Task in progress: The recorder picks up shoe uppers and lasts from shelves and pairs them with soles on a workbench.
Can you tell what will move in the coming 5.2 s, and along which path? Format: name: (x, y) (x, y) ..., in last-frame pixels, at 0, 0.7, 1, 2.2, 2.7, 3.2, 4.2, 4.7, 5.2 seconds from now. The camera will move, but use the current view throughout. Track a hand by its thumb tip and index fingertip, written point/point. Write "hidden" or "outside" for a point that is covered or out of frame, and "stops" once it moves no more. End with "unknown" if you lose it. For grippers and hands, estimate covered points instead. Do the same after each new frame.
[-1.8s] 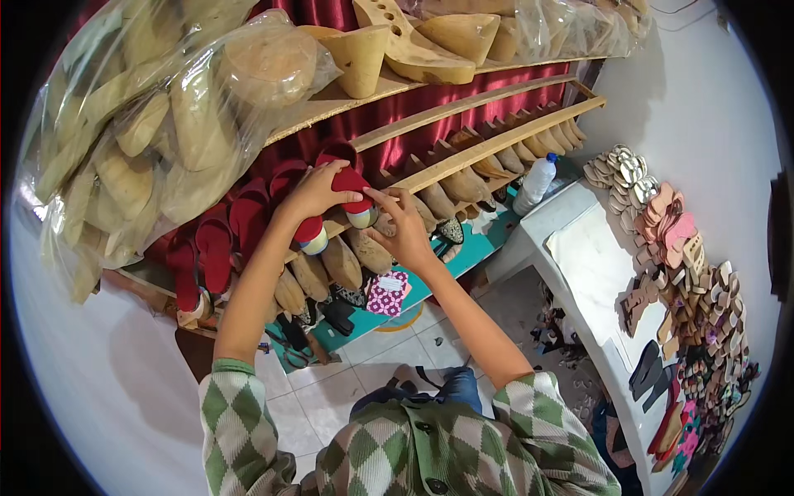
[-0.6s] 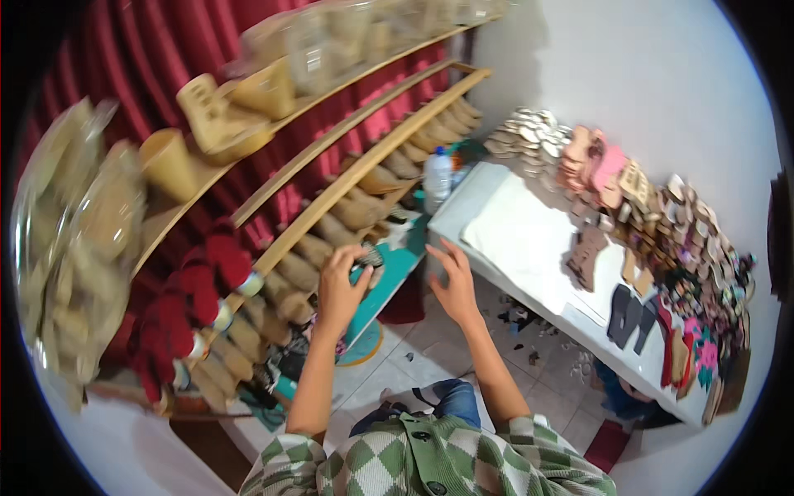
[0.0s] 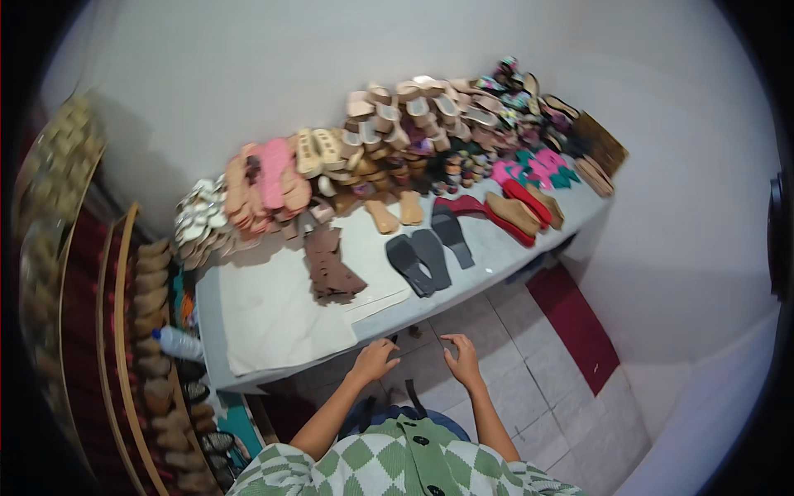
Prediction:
left hand: (398, 364)/(396, 351) (478, 279)/(478, 268) (488, 249)/(487, 240) (518, 220)/(503, 205) (517, 219)/(507, 213) (518, 219)/(505, 216) (514, 220)/(502, 224) (514, 222)/(500, 224) (510, 226)/(501, 224)
right hand: (447, 350)/(446, 338) (523, 297)/(526, 286) (540, 248)/(542, 242) (533, 221)/(533, 216) (528, 226)/(534, 213) (529, 226)/(535, 212) (529, 221)/(533, 212) (532, 215)/(533, 214) (533, 214)/(532, 213)

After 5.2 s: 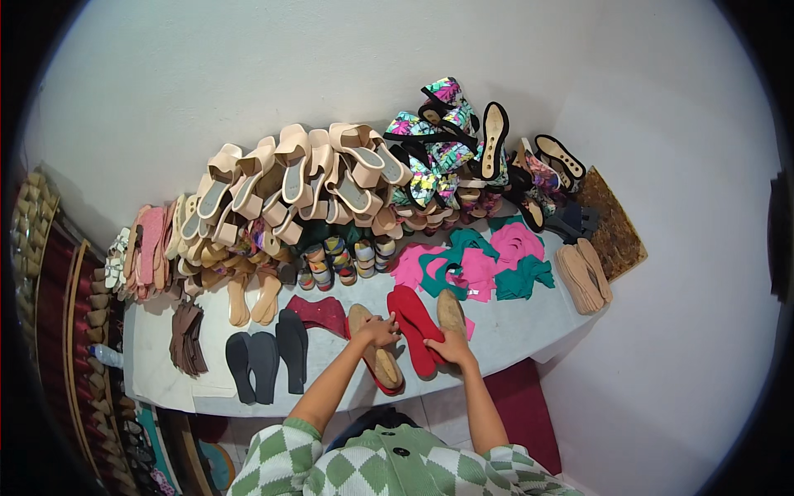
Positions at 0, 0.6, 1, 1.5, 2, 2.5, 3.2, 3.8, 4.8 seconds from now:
red insole: (417, 325) (415, 324) (407, 327) (361, 313) (351, 374) (345, 376) (315, 378) stops
wooden shoe last: (452, 320) (452, 320) (452, 320) (456, 328) (461, 326) (462, 345) (377, 397) (345, 370) (344, 367)
left hand: (400, 341)/(398, 328) (401, 326)/(395, 328) (392, 310)/(394, 316) (333, 313)/(342, 312) (338, 355)/(340, 361) (347, 363)/(329, 348) (333, 401)/(334, 384) (339, 410)/(337, 390) (339, 397)/(331, 376)
right hand: (426, 341)/(435, 332) (423, 359)/(439, 339) (416, 364)/(431, 342) (453, 364)/(471, 346) (458, 348)/(475, 346) (461, 361)/(465, 360) (375, 426)/(381, 423) (350, 400)/(366, 388) (345, 399)/(361, 376)

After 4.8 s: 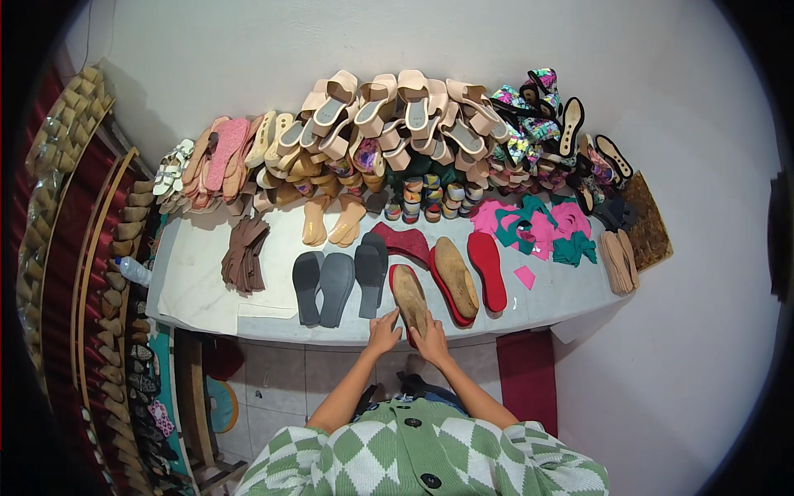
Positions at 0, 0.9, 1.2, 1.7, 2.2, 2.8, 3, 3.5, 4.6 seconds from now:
left hand: (402, 330)/(397, 309) (400, 339)/(402, 320) (399, 339)/(401, 323) (397, 340)/(401, 322) (395, 338)/(400, 324) (396, 337)/(400, 328) (396, 337)/(400, 328) (397, 327)/(395, 308) (382, 297)/(364, 272)
right hand: (412, 330)/(430, 310) (407, 332)/(423, 312) (406, 330)/(421, 312) (406, 327)/(418, 315) (405, 327)/(420, 317) (404, 330)/(419, 318) (405, 329)/(422, 316) (412, 325)/(422, 308) (422, 291)/(419, 279)

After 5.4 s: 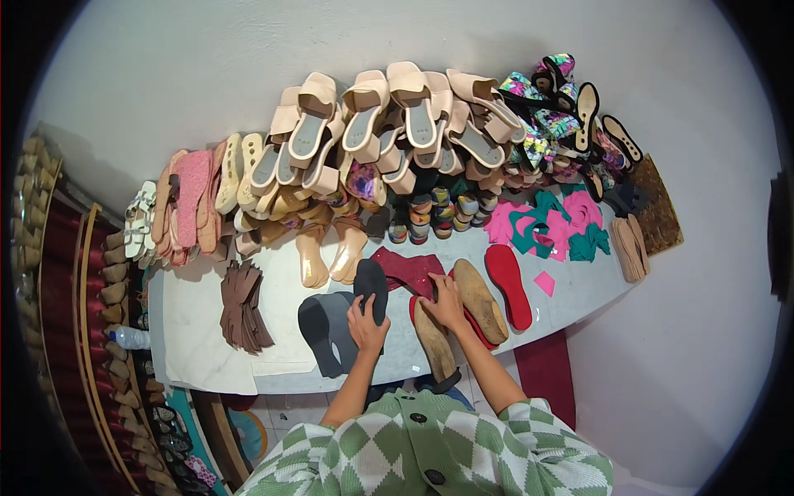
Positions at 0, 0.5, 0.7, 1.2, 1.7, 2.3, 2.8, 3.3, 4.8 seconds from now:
maroon shoe upper: (408, 270) (406, 266) (408, 261) (435, 241) (426, 268) (415, 306) (420, 327) (434, 321) (433, 319)
black sole: (370, 293) (370, 292) (372, 289) (374, 281) (364, 278) (367, 292) stops
left hand: (384, 320)/(374, 297) (385, 320)/(380, 300) (385, 318)/(381, 299) (382, 309)/(383, 288) (374, 293)/(369, 281) (379, 300)/(387, 294) (393, 335)/(390, 326) (415, 338)/(416, 345) (417, 332)/(418, 328)
right hand: (427, 298)/(433, 275) (423, 282)/(429, 261) (429, 271)/(435, 258) (468, 254)/(474, 242) (455, 288)/(460, 266) (440, 327)/(434, 317) (447, 330)/(443, 327) (457, 328)/(450, 329) (456, 335)/(452, 335)

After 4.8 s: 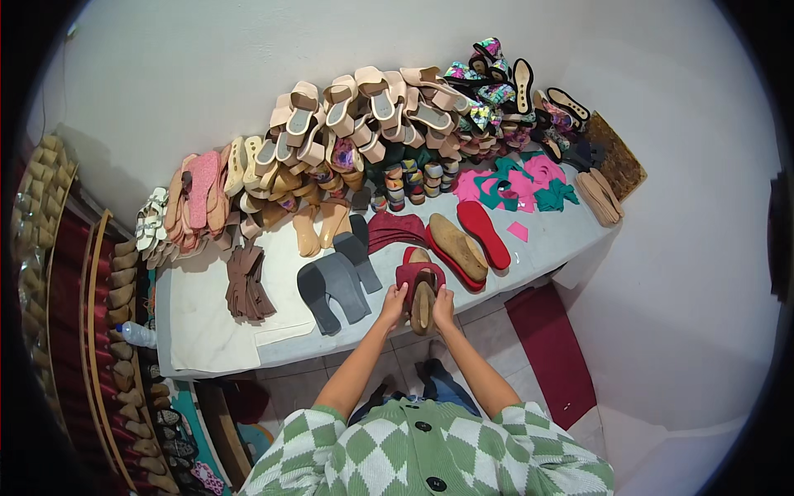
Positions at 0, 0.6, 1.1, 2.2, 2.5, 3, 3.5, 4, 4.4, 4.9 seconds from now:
left hand: (405, 282)/(407, 283) (395, 282)/(394, 283) (391, 280)/(387, 278) (406, 276)/(401, 261) (409, 294)/(403, 278) (409, 295)/(403, 280) (398, 265)/(399, 257) (416, 259)/(418, 253) stops
right hand: (443, 285)/(441, 291) (445, 282)/(446, 288) (443, 275)/(443, 278) (430, 286)/(434, 266) (432, 291)/(434, 274) (434, 296)/(431, 277) (430, 296)/(432, 278) (416, 299)/(431, 278) stops

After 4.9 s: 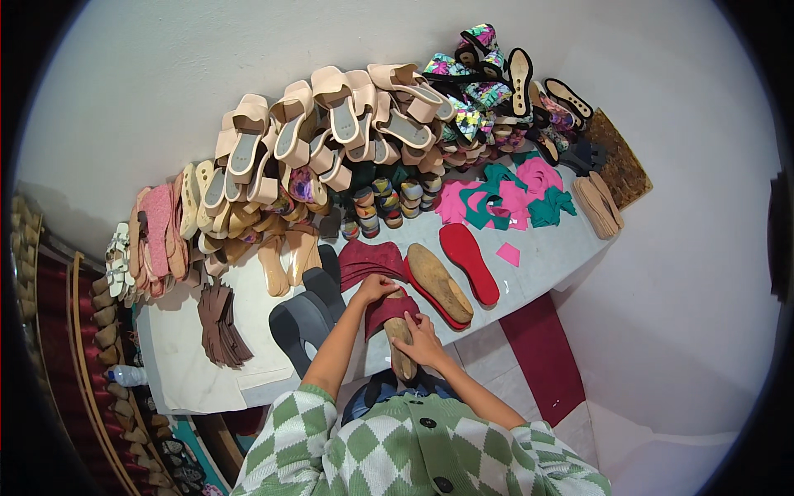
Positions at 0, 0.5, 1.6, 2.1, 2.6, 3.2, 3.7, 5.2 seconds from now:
right hand: (393, 342)/(409, 314) (398, 345)/(411, 315) (413, 331)/(417, 308) (412, 334)/(414, 309) (417, 335)/(418, 309) (405, 312)/(403, 312) stops

